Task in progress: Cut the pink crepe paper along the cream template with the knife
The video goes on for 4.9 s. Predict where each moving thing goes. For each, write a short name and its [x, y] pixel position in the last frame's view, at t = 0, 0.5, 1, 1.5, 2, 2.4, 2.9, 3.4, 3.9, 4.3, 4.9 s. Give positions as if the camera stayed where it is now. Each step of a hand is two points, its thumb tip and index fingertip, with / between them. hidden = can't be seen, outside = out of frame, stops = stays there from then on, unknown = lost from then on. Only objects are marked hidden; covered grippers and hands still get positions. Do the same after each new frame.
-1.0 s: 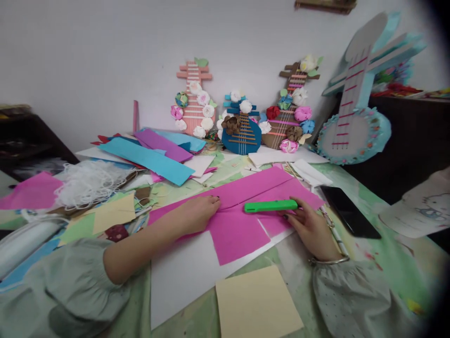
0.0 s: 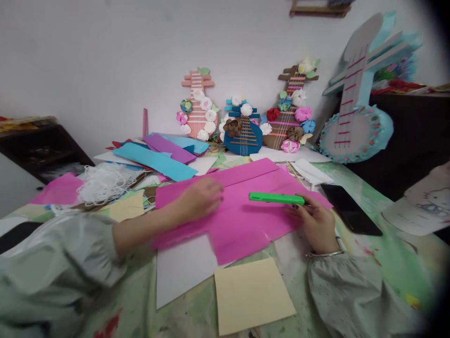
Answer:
pink crepe paper sheet: [236, 207] [232, 202] [236, 209] [233, 210] [231, 210] [229, 203] [229, 198] [225, 200] [226, 198] stops
green utility knife: [277, 198] [289, 194] [286, 196] [287, 195] [281, 204] stops
left hand: [221, 198]/[221, 197] [247, 249]/[252, 231] [226, 224]/[233, 226] [168, 205]/[177, 196] [134, 226]/[140, 228] [200, 245]/[208, 231] [211, 206]/[208, 210] [200, 208]/[208, 204] [207, 220]/[224, 221] [207, 219]/[222, 222] [206, 221]/[222, 227]
right hand: [293, 203]/[295, 195] [302, 200]/[308, 191] [300, 201]/[305, 192] [298, 204]/[306, 191] [272, 247]/[262, 242] [265, 231]/[258, 230] [245, 199]/[244, 201] stops

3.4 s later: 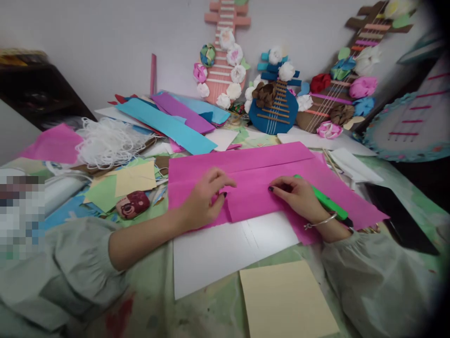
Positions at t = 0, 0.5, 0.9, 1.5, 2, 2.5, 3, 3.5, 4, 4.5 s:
left hand: [226, 193]/[236, 190] [232, 208]/[251, 211] [231, 205]/[249, 212] [230, 208]/[249, 218] [230, 209]/[248, 219] [234, 212]/[246, 222] [238, 217]/[247, 221] [236, 222]/[247, 222] [238, 225]/[248, 226] [232, 221]/[238, 231]
right hand: [272, 188]/[269, 189] [272, 189]/[269, 190] [271, 188]/[267, 189] [272, 188]/[268, 188] [271, 187]/[268, 187] [272, 185]/[267, 183] [282, 203]/[268, 197] [251, 254]/[248, 220] [255, 257]/[250, 222] [262, 253]/[261, 218]

